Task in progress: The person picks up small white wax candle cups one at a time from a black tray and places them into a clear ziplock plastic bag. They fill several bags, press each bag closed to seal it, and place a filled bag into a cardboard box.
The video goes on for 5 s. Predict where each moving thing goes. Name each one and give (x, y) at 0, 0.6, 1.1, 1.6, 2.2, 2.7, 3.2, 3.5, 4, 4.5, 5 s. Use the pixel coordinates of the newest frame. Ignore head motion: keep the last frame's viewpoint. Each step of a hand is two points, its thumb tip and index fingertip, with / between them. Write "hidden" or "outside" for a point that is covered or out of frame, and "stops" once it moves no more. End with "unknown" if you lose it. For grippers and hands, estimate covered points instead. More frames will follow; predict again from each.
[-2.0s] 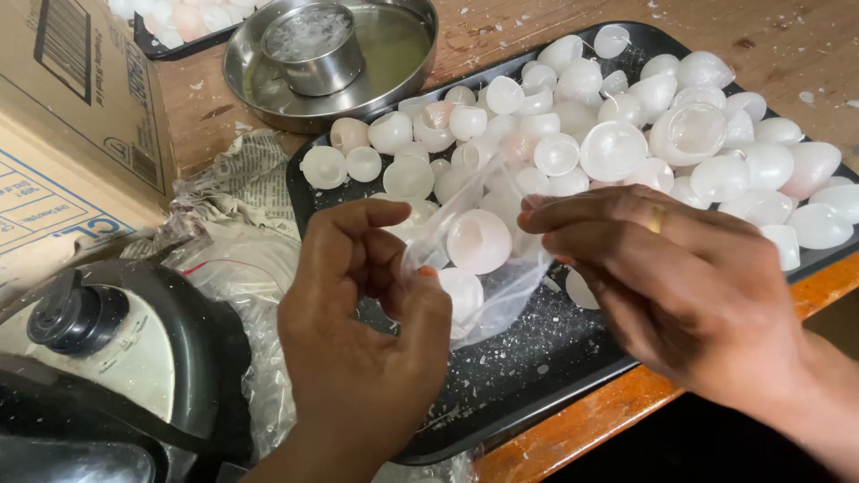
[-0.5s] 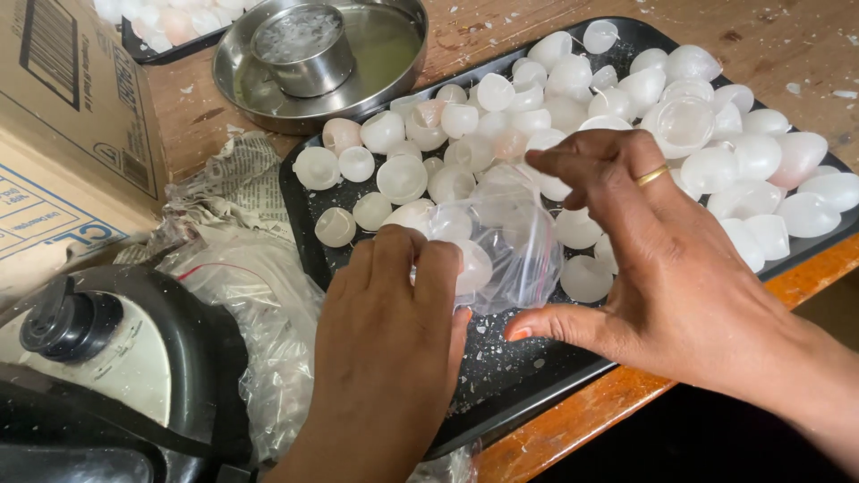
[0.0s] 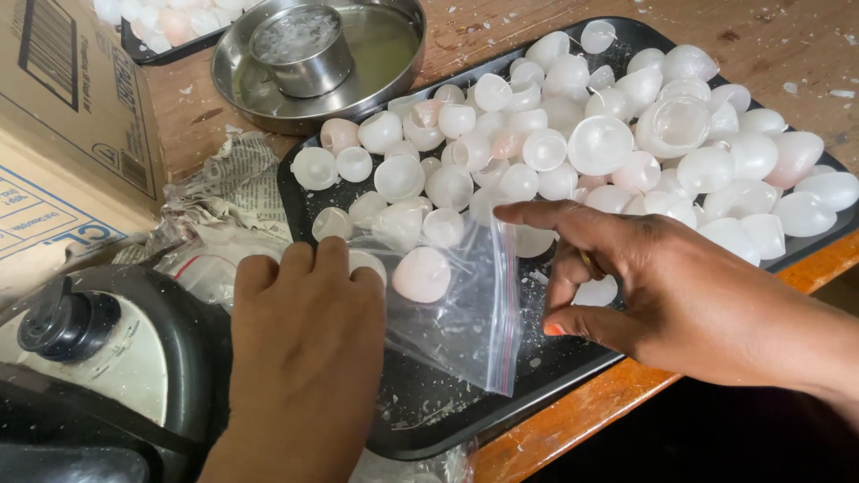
clear ziplock bag: (443, 302) (463, 309) (446, 274) (445, 273) (442, 271) (436, 270) (441, 281) (423, 270) (437, 284) stops
small white wax cup: (595, 291) (595, 291) (595, 291) (595, 291) (577, 270) (474, 309) (466, 310) (469, 309) (530, 281) (583, 287) (570, 282)
left hand: (351, 319)/(354, 312) (451, 335)/(431, 213) (519, 357)/(504, 313) (473, 346)/(491, 282) (474, 335)/(479, 270) (467, 342)/(474, 270) (454, 327)/(467, 265) (469, 337)/(470, 269) (461, 338)/(468, 267) (464, 336)/(475, 265) (463, 332)/(471, 260)
right hand: (559, 335)/(501, 220) (581, 291)/(520, 268) (616, 247)/(601, 212) (628, 302)/(577, 255) (608, 316)/(560, 249) (530, 344)/(503, 307) (563, 292)/(554, 287) (494, 356)/(478, 284) (559, 318)/(521, 260) (626, 322)/(546, 294) (564, 273)/(546, 213)

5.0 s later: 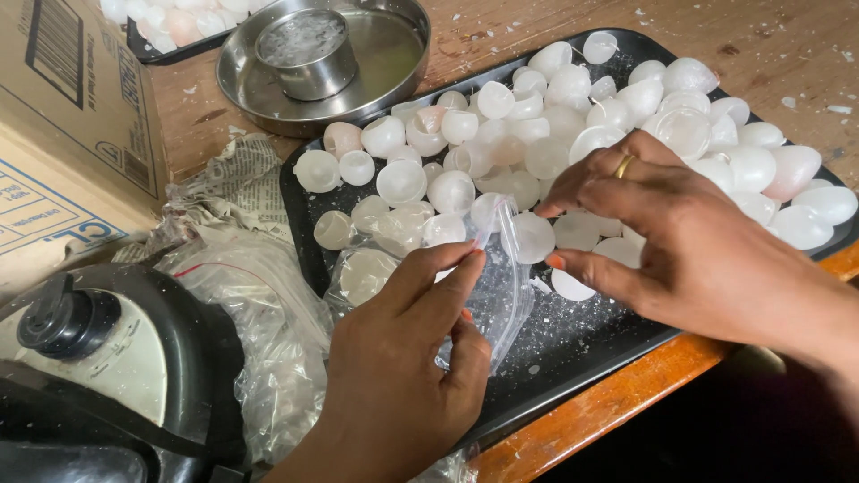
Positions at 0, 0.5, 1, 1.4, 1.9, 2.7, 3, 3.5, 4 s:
clear ziplock bag: (446, 279) (439, 278) (440, 280) (436, 275) (437, 271) (443, 281) (464, 279) (482, 302) (482, 308)
white wax cup: (530, 237) (524, 251) (547, 232) (503, 282) (483, 304) (473, 307) (485, 296) (489, 313) (471, 340)
left hand: (466, 327)/(475, 257) (466, 325)/(475, 257) (464, 326)/(474, 258) (462, 321)/(468, 250) (467, 322)/(474, 248) (500, 327)/(492, 248) (457, 324)/(478, 290) (477, 305)/(490, 256) (512, 328)/(504, 268)
right hand: (566, 274)/(549, 215) (541, 291)/(528, 222) (559, 256)/(544, 224) (508, 328)/(497, 244) (520, 325)/(487, 276) (546, 278)/(493, 239) (584, 249)/(539, 232) (529, 263)/(533, 204) (543, 248)/(514, 234)

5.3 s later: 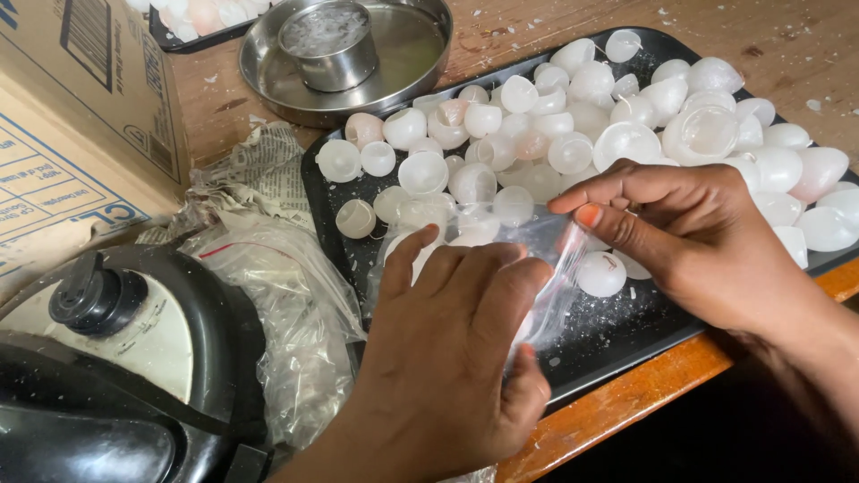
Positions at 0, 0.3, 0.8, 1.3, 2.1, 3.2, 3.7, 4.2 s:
clear ziplock bag: (517, 262) (497, 255) (481, 251) (475, 245) (535, 217) (465, 245) (450, 249) (449, 238)
white wax cup: hidden hidden hidden hidden (581, 215) (472, 248) (468, 237) (478, 224)
pale pink wax cup: hidden hidden (470, 257) (487, 249) (513, 235) (452, 279) stops
wide white wax cup: hidden (408, 252) (411, 257) (405, 255) (476, 285) (491, 310) (501, 304) (505, 295)
left hand: (520, 355)/(536, 266) (539, 353)/(525, 273) (525, 369)/(523, 307) (510, 336)/(505, 292) (461, 238)/(398, 163) (451, 236)/(467, 231) (388, 212)/(409, 191) (428, 219)/(422, 203)
right hand: (586, 224)/(559, 210) (587, 249)/(552, 216) (579, 226)/(568, 208) (579, 227)/(559, 202) (609, 216)/(579, 173) (601, 220)/(584, 153) (665, 230)/(651, 189) (670, 257)/(664, 184)

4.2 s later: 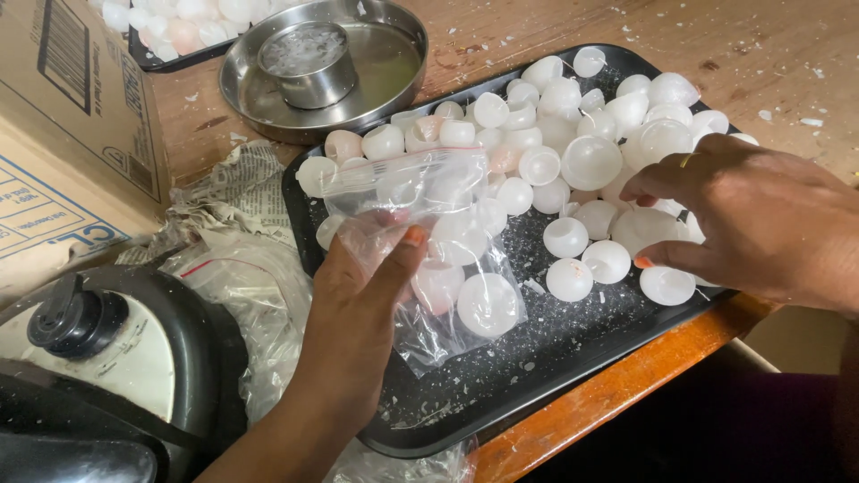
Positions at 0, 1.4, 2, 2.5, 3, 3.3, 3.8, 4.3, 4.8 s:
clear ziplock bag: (432, 252) (468, 266) (469, 277) (472, 296) (461, 291) (483, 299) (464, 301) (473, 302) (476, 296)
white wax cup: (459, 237) (426, 243) (423, 242) hidden hidden hidden hidden hidden hidden
large white wax cup: (648, 232) (478, 141) (444, 152) (458, 140) (442, 150) (447, 128) (437, 153) (444, 155) (432, 156)
pale pink wax cup: (438, 286) (470, 293) (466, 301) (462, 320) (456, 323) (462, 332) (448, 327) (455, 328) (452, 322)
wide white wax cup: (489, 305) (523, 314) (522, 312) (521, 324) (515, 319) stops
left hand: (410, 235)/(405, 218) (410, 239)/(363, 163) (399, 227)/(391, 207) (421, 229)/(427, 216) (398, 217)/(393, 211) (454, 253)/(444, 261) (413, 227)/(386, 225) (407, 277)/(425, 239) (413, 240)/(406, 214)
right hand: (646, 261)/(637, 191) (494, 123)/(487, 129) (457, 142)/(440, 157) (462, 90)/(445, 163) (449, 122)/(429, 146) (459, 84)/(433, 138) (438, 116)/(424, 154) (441, 127)/(439, 151) (432, 128)/(433, 145)

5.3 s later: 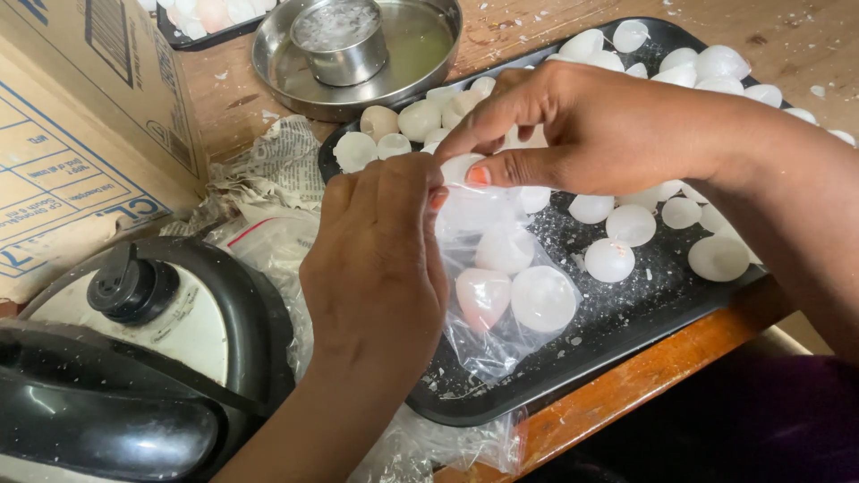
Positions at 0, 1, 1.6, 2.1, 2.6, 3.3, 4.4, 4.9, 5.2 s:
clear ziplock bag: (503, 275) (489, 262) (484, 257) (525, 284) (525, 278) (543, 299) (554, 302) (556, 310) (556, 312)
white wax cup: hidden (462, 256) (465, 282) (466, 317) (477, 278) (494, 285) (510, 276) stops
large white wax cup: (467, 188) (508, 243) (527, 251) (572, 303) (559, 266) (559, 271) (563, 268) (557, 273) (559, 274)
pale pink wax cup: (482, 298) (475, 300) (476, 316) (492, 368) (501, 328) (507, 330) (516, 327) stops
wide white wax cup: (544, 298) (537, 306) (538, 317) (578, 379) (569, 334) (573, 325) (581, 319) stops
left hand: (432, 196)/(432, 173) (470, 204)/(389, 147) (469, 215)/(504, 210) (429, 190)/(508, 212) (454, 208)/(466, 201) (504, 252)/(502, 244) (502, 252)/(494, 238) (507, 265)/(507, 258) (515, 269)/(507, 252)
right hand: (475, 189)/(443, 172) (491, 203)/(460, 195) (561, 188)/(540, 154) (610, 184)/(588, 145) (592, 197)/(574, 171) (554, 256)/(538, 229) (557, 251)/(550, 238) (542, 262)/(539, 249) (544, 260)/(538, 248)

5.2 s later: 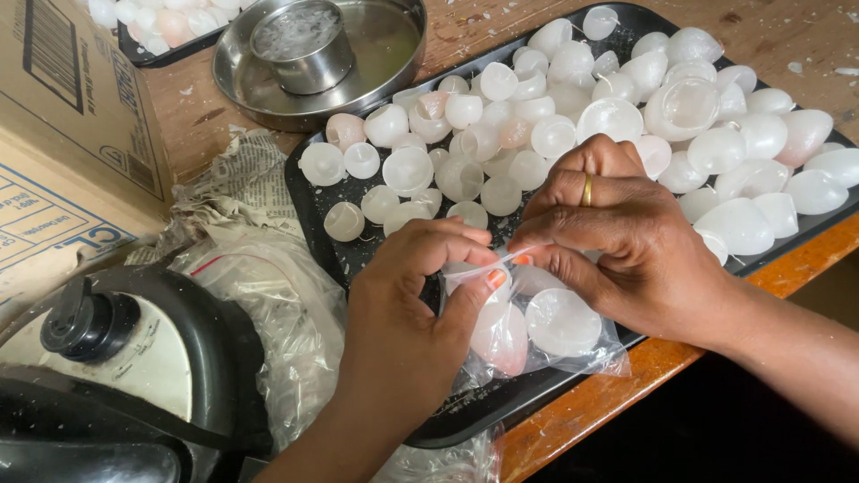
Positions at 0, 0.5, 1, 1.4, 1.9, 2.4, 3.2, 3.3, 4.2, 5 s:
white wax cup: (489, 288) (468, 291) (482, 299) hidden hidden hidden hidden hidden (488, 297) hidden
large white wax cup: (537, 280) (543, 271) (528, 273) (519, 270) (517, 271) (514, 271) (514, 274) (515, 274) (528, 274) (524, 279)
left hand: (492, 279)/(482, 262) (496, 278)/(474, 231) (476, 268)/(474, 258) (491, 275)/(487, 264) (481, 277)/(487, 265) (494, 271)/(488, 268) (493, 277)/(494, 273) (493, 279)/(495, 275) (479, 275)/(492, 263) (491, 276)/(488, 270)
right hand: (522, 266)/(513, 255) (538, 250)/(520, 234) (552, 255)/(526, 208) (538, 271)/(508, 205) (545, 260)/(530, 214) (538, 276)/(517, 231) (532, 282)/(534, 269) (534, 285)/(544, 267) (554, 261)/(546, 252) (527, 274)/(532, 257)

